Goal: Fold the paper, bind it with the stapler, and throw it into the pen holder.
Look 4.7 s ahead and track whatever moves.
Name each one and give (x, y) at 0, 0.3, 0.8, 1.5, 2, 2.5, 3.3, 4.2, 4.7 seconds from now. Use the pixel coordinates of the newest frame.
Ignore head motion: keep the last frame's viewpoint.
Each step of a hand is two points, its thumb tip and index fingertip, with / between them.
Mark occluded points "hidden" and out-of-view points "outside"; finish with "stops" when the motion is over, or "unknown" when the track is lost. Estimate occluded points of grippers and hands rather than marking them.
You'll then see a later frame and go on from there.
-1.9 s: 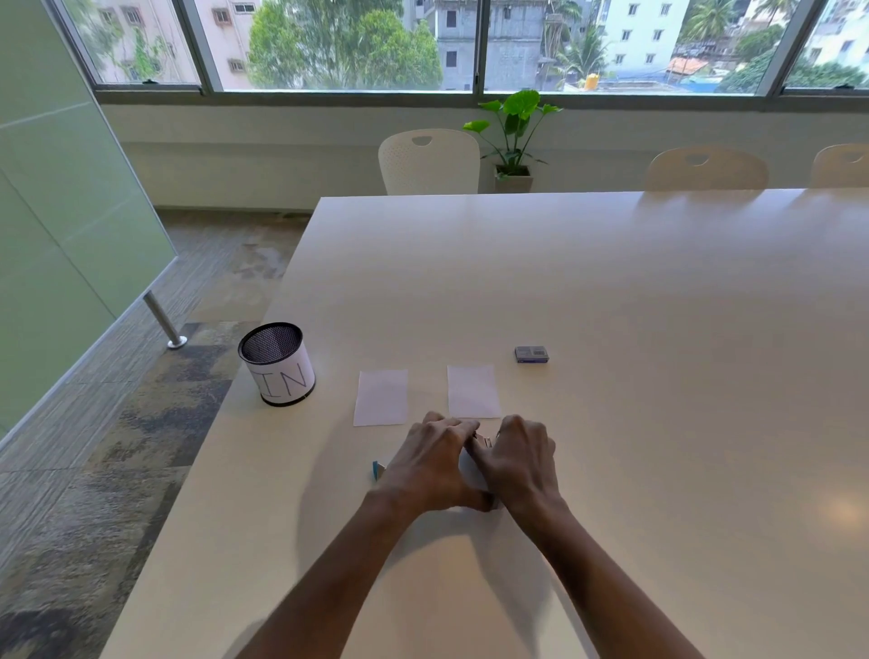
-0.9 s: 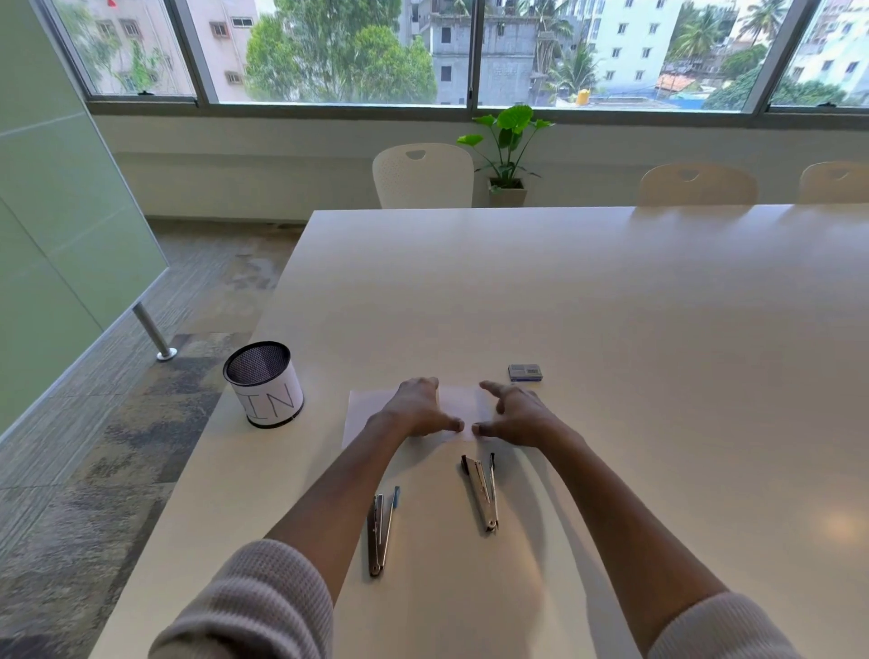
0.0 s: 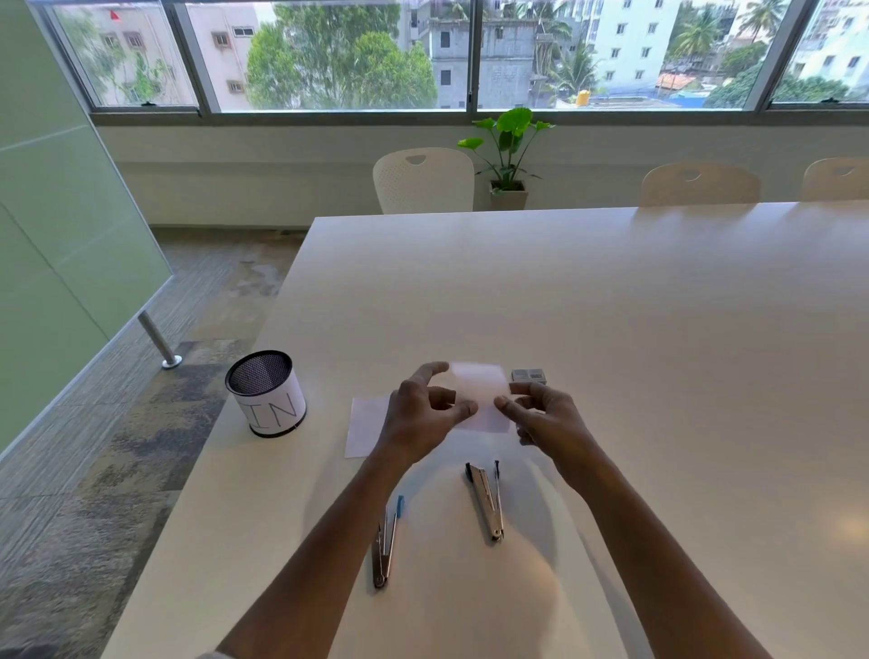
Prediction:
small white paper sheet: (481, 397) (494, 394) (481, 403) (477, 428) (484, 435) (482, 437) (485, 447) (497, 433) (496, 435)
left hand: (474, 404)/(444, 362) (476, 405)/(466, 373) (478, 411)/(469, 389) (466, 419)/(467, 399) (473, 421)/(473, 405) (471, 426)/(475, 406) (473, 428)/(476, 415) (471, 443)/(462, 418) (473, 467)/(455, 439)
right hand: (497, 399)/(500, 394) (507, 382)/(500, 391) (503, 408)/(486, 403) (491, 415)/(505, 382) (500, 411)/(504, 400) (502, 413)/(505, 428) (500, 415)/(496, 417) (478, 452)/(477, 435) (482, 453)/(479, 435)

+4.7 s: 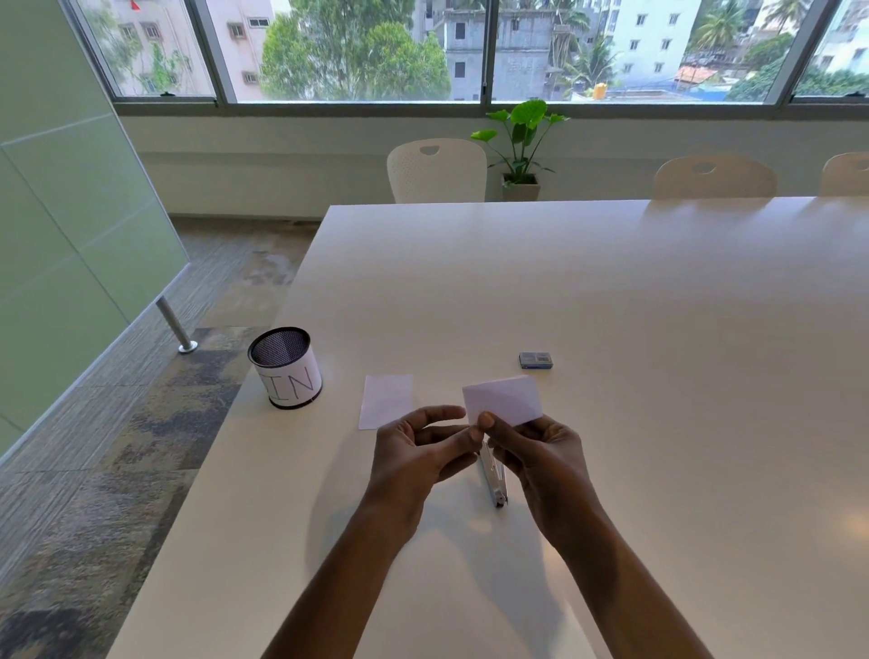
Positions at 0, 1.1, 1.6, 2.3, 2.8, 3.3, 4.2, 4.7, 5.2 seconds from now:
small white paper sheet: (502, 402) (467, 399) (463, 378) (477, 397) (483, 400) (462, 391) (463, 399) (469, 392) (487, 389)
metal stapler with black tips: (494, 476) (488, 452) (483, 470) (484, 445) (488, 451) (502, 448) (485, 470) (471, 492) (471, 492)
left hand: (480, 431)/(464, 408) (447, 415)/(443, 406) (440, 395)/(437, 380) (456, 411)/(450, 392) (462, 417)/(456, 399) (444, 410)/(438, 393) (440, 411)/(436, 394) (444, 405)/(440, 386) (461, 411)/(457, 393)
right hand: (489, 419)/(486, 405) (464, 444)/(506, 444) (466, 422)/(463, 421) (480, 394)/(459, 407) (484, 401)/(469, 411) (501, 396)/(483, 401) (468, 460)/(492, 473) (463, 416)/(460, 401) (482, 402)/(477, 405)

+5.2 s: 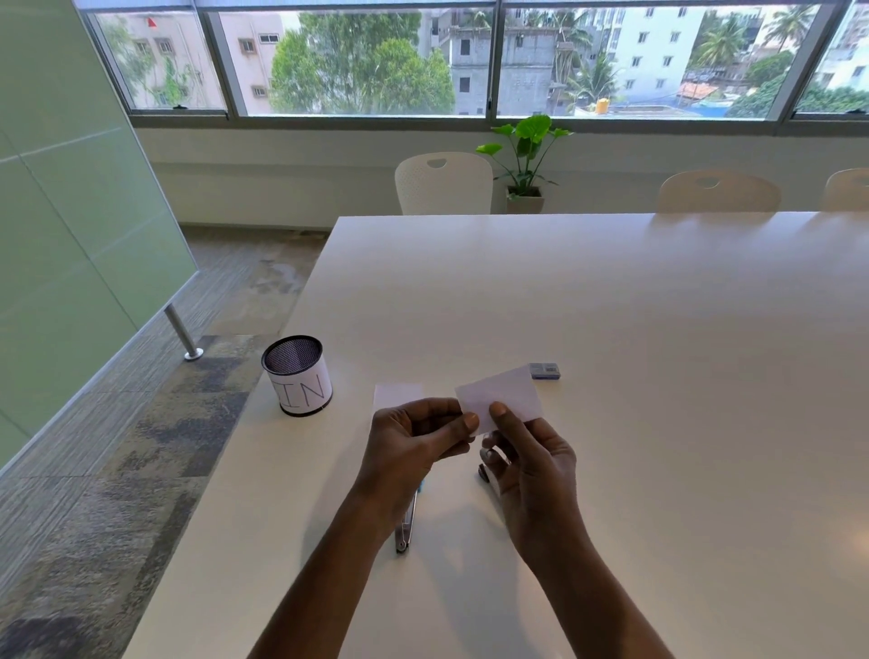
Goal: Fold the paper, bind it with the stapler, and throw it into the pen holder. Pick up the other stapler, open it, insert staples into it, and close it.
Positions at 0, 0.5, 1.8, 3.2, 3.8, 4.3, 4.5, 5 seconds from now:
small white paper sheet: (500, 398) (493, 397) (478, 393) (312, 323) (288, 356) hidden hidden hidden
left hand: (475, 420)/(470, 402) (484, 402)/(494, 397) (480, 402)/(478, 391) (361, 431)/(356, 420) (362, 432)/(354, 420) (366, 431)/(353, 418) (365, 436)/(353, 424) (365, 431)/(354, 416)
right hand: (495, 411)/(489, 414) (511, 411)/(512, 407) (499, 409)/(488, 399) (329, 322)/(326, 324) (293, 354)/(299, 351) (334, 316)/(342, 322) (396, 304)/(403, 312) (472, 418)/(478, 420)

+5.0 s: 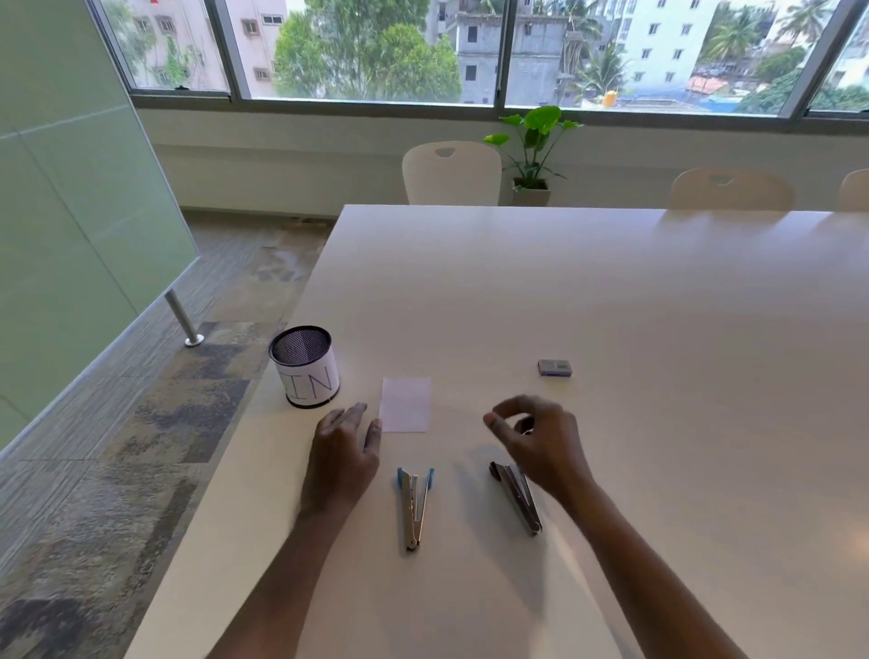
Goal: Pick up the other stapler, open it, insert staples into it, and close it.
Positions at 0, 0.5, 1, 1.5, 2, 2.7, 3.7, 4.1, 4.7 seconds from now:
metal stapler with blue tips: (414, 508) (414, 508) (414, 508) (409, 486) (422, 466) (460, 453) (468, 453) (453, 457) (441, 474)
left hand: (373, 426)/(362, 409) (376, 442)/(367, 422) (373, 442)/(365, 425) (376, 438)/(362, 421) (378, 441)/(361, 426) (379, 439)/(363, 425) (375, 414)/(386, 438) (449, 446)/(453, 419) (447, 450)/(448, 436)
right hand: (485, 416)/(492, 418) (459, 469)/(461, 466) (431, 465)/(445, 446) (394, 477)/(424, 478) (418, 437)/(418, 430) (474, 383)/(429, 419) (486, 382)/(426, 417) (475, 390)/(404, 412) (451, 442)/(435, 428)

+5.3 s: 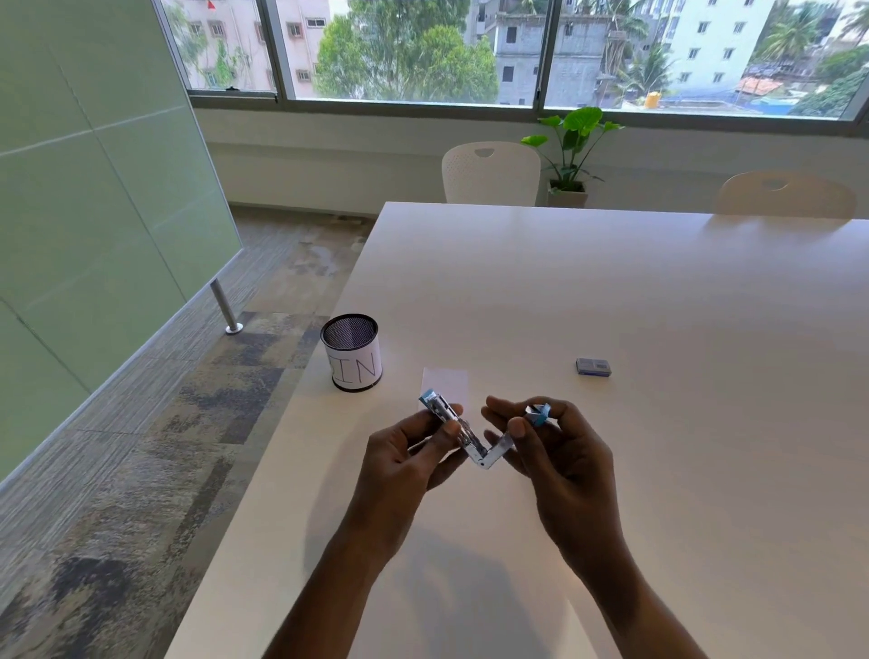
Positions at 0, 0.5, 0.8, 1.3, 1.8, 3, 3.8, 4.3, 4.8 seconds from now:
metal stapler with blue tips: (478, 448) (459, 427) (480, 455) (487, 478) (485, 483) (487, 504) (496, 519) (482, 498) (473, 450)
small strip of staples: hidden hidden hidden hidden hidden hidden (498, 477) (494, 423) (518, 394)
left hand: (456, 423)/(463, 401) (416, 404)/(432, 387) (446, 407)/(466, 396) (460, 419)/(482, 415) (467, 426)/(486, 424) (470, 441)/(488, 439) (486, 452)/(502, 457) (477, 433)/(499, 437) (503, 460)/(492, 424)
right hand: (521, 424)/(515, 414) (497, 467)/(504, 454) (487, 412)/(476, 394) (475, 421)/(461, 414) (481, 447)/(475, 422) (480, 443)/(460, 428) (489, 467)/(483, 461) (495, 415)/(493, 412) (521, 403)/(519, 399)

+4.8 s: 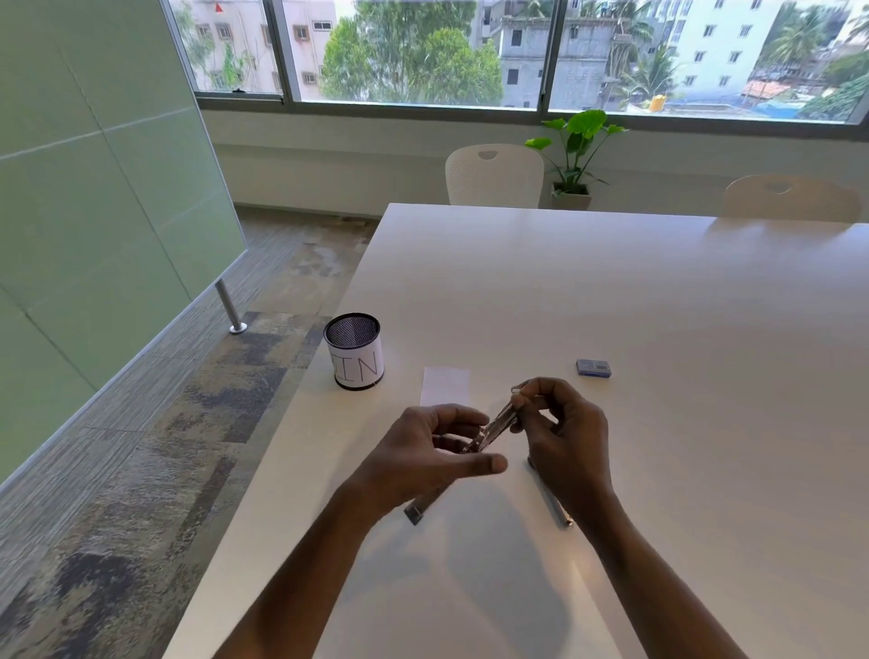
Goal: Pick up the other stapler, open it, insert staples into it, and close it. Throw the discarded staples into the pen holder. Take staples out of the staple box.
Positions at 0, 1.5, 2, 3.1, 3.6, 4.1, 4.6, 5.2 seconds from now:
metal stapler with blue tips: (472, 447) (441, 455) (428, 452) stops
small strip of staples: (517, 393) (489, 407) (452, 368) hidden hidden hidden hidden hidden
left hand: (502, 457)/(492, 422) (455, 448)/(440, 418) (406, 397)/(403, 392) (406, 385)/(401, 396) (407, 378)/(403, 388) (560, 350)/(548, 354) (592, 355)/(575, 362) (582, 364)/(575, 359)
right hand: (520, 402)/(518, 398) (489, 403)/(485, 388) (455, 373)/(450, 364) (371, 322)/(359, 317) (488, 334)/(484, 334) (608, 381)/(607, 376) (614, 382)/(616, 358) (611, 378)/(606, 362)

